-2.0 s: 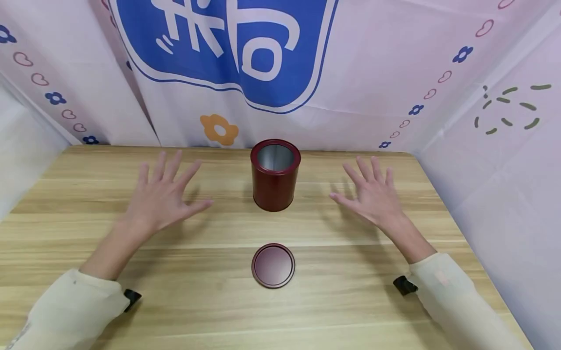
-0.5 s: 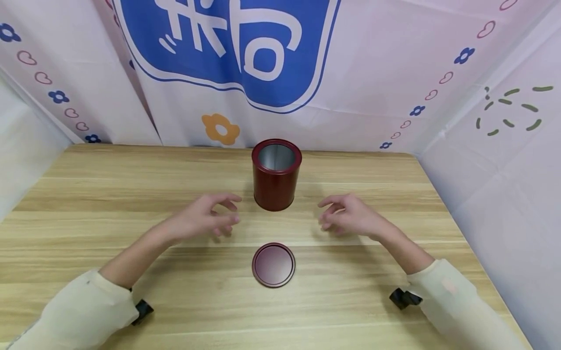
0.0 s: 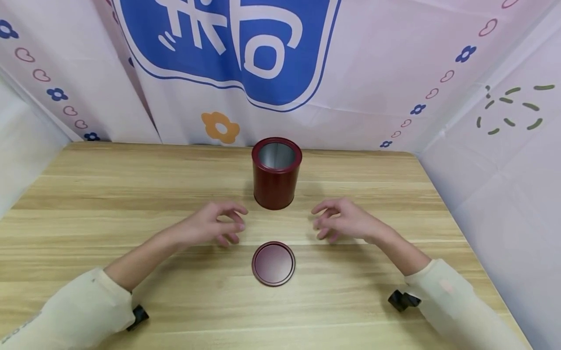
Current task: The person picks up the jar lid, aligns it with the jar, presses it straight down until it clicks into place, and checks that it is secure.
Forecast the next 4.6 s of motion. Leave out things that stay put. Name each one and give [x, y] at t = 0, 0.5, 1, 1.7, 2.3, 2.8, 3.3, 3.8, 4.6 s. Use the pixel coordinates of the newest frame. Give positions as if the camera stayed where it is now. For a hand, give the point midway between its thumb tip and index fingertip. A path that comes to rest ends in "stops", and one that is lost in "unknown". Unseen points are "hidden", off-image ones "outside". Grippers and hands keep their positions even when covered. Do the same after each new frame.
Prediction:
round dark red metal lid: [273, 263] [273, 263] [273, 263] [273, 263] [275, 263] [275, 264] [275, 260] [275, 251] [276, 242]
left hand: [239, 221] [242, 226] [247, 233] [251, 237] [251, 238] [250, 238] [249, 236] [248, 231] [249, 227]
right hand: [308, 219] [301, 227] [294, 235] [288, 241] [287, 241] [288, 240] [288, 237] [288, 231] [288, 227]

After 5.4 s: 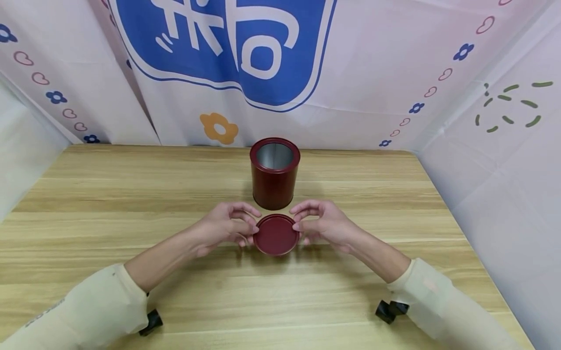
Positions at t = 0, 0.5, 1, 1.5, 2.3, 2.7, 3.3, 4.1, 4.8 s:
round dark red metal lid: [276, 234] [275, 233] [276, 230] [277, 224] [277, 221] [279, 215] [281, 209] [282, 202] [282, 193]
left hand: [251, 224] [251, 221] [253, 219] [251, 214] [252, 210] [254, 202] [256, 195] [257, 190] [255, 181]
right hand: [285, 222] [283, 219] [284, 218] [286, 215] [287, 212] [288, 205] [290, 200] [291, 193] [291, 184]

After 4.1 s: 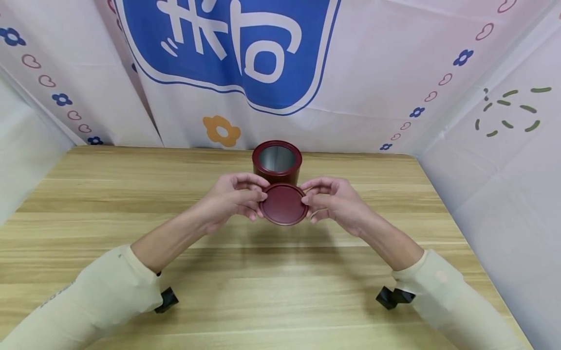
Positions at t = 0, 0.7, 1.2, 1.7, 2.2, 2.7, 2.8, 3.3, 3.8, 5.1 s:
round dark red metal lid: [284, 204] [283, 195] [281, 190] [281, 184] [280, 178] [279, 172] [279, 170] [278, 166] [279, 162] [279, 153]
left hand: [259, 192] [258, 183] [257, 177] [258, 172] [258, 166] [258, 161] [258, 160] [259, 158] [259, 153] [258, 145]
right hand: [293, 195] [293, 187] [291, 181] [291, 174] [289, 168] [288, 164] [288, 163] [287, 159] [288, 154] [286, 146]

